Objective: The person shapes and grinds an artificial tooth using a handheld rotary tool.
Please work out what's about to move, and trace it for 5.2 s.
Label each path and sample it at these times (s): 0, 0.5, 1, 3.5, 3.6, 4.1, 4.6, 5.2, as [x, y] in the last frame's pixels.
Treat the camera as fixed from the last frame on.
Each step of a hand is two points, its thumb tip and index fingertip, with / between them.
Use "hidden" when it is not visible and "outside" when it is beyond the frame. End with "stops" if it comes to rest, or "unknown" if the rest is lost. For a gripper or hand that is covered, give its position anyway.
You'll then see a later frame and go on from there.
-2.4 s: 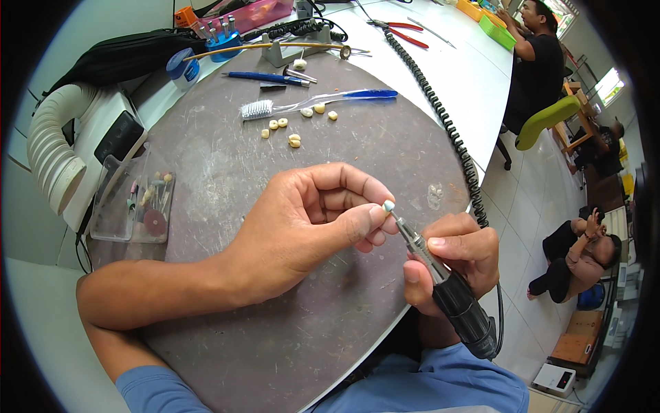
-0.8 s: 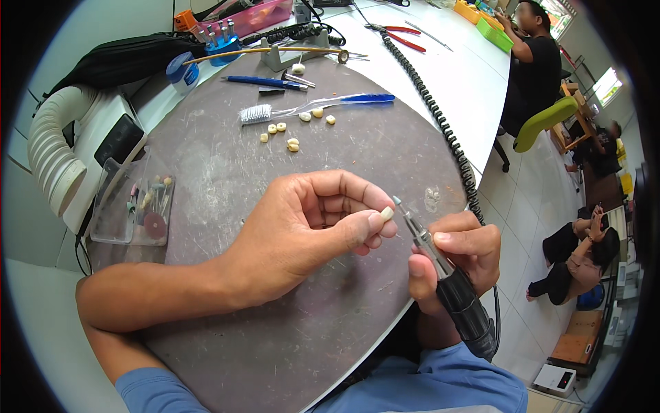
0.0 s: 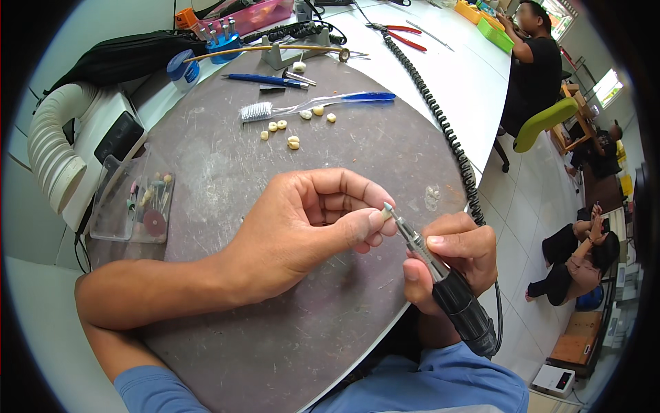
black and silver rotary tool: [452, 292] [453, 288] [452, 290] [475, 280] [453, 285] [455, 289] [450, 290] [449, 291]
left hand: [378, 214]/[385, 206] [378, 214]/[384, 204] [380, 215]/[384, 204] [381, 213]/[374, 193] [372, 215]/[372, 198] [376, 210]/[380, 196] stops
right hand: [395, 255]/[436, 235] [396, 253]/[441, 232] [395, 255]/[438, 234] [414, 247]/[455, 216] [390, 252]/[439, 225] [395, 254]/[443, 230] [391, 256]/[436, 231] [389, 258]/[434, 236]

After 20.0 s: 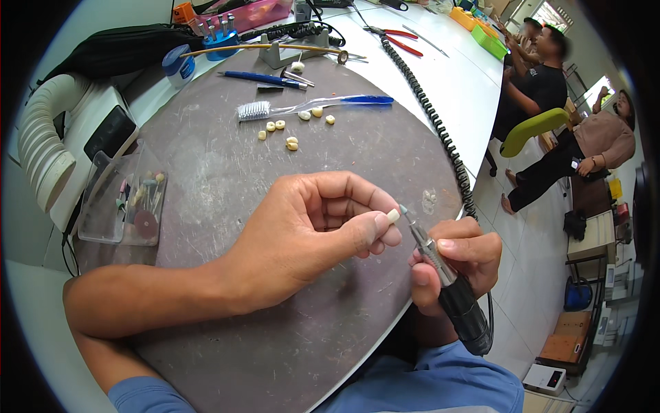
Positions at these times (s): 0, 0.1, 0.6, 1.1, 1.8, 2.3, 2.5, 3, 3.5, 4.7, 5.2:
black and silver rotary tool: [456, 293] [454, 293] [488, 261] [463, 227] [457, 232] [457, 232] [459, 235] [475, 247] [487, 294] [461, 291] [447, 289]
small ivory artificial tooth: [393, 216] [392, 214] [390, 214] [383, 214] [386, 206] [390, 206] [391, 205] [394, 202] [407, 214] [399, 209] [394, 207]
left hand: [385, 217]/[391, 210] [385, 217]/[389, 208] [382, 211]/[391, 206] [381, 207]/[390, 208] [380, 195]/[391, 200] [381, 200]/[393, 201] [389, 208]/[392, 203] [390, 204]/[391, 196] [402, 218]/[406, 204] [391, 214]/[396, 201] unknown
right hand: [400, 265]/[445, 241] [403, 262]/[448, 237] [463, 234]/[464, 202] [389, 206]/[403, 164] [386, 211]/[403, 177] [388, 208]/[404, 176] [387, 210]/[403, 179] [423, 212]/[428, 181] [442, 257]/[454, 221] [407, 257]/[453, 236] [390, 253]/[438, 231]

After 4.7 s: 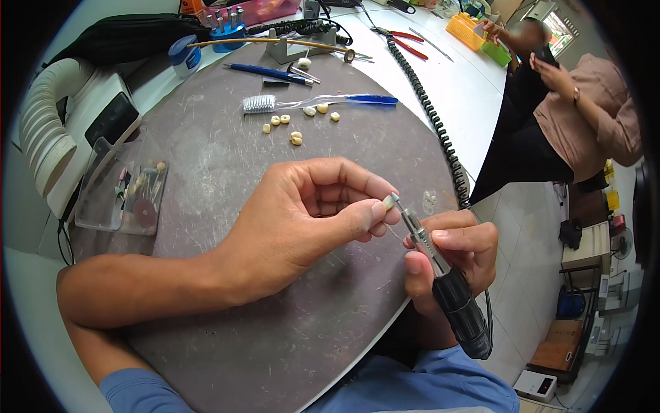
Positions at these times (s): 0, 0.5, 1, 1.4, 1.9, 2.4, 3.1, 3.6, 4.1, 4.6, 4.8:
black and silver rotary tool: [450, 286] [436, 283] [436, 283] [440, 281] [438, 279] [440, 280] [431, 283] [440, 280] [438, 280] [479, 210] [462, 204]
small ivory artificial tooth: [389, 201] [384, 200] [379, 198] [375, 196] [377, 198] [376, 199] [368, 200] [372, 196] [364, 196] hidden hidden
right hand: [396, 250]/[442, 230] [379, 245]/[427, 224] [379, 245]/[425, 224] [385, 242]/[430, 221] [382, 244]/[427, 220] [384, 246]/[427, 221] [379, 246]/[417, 223] [386, 244]/[428, 218] [387, 249]/[422, 222] [429, 191]/[431, 172] [416, 181]/[409, 162]

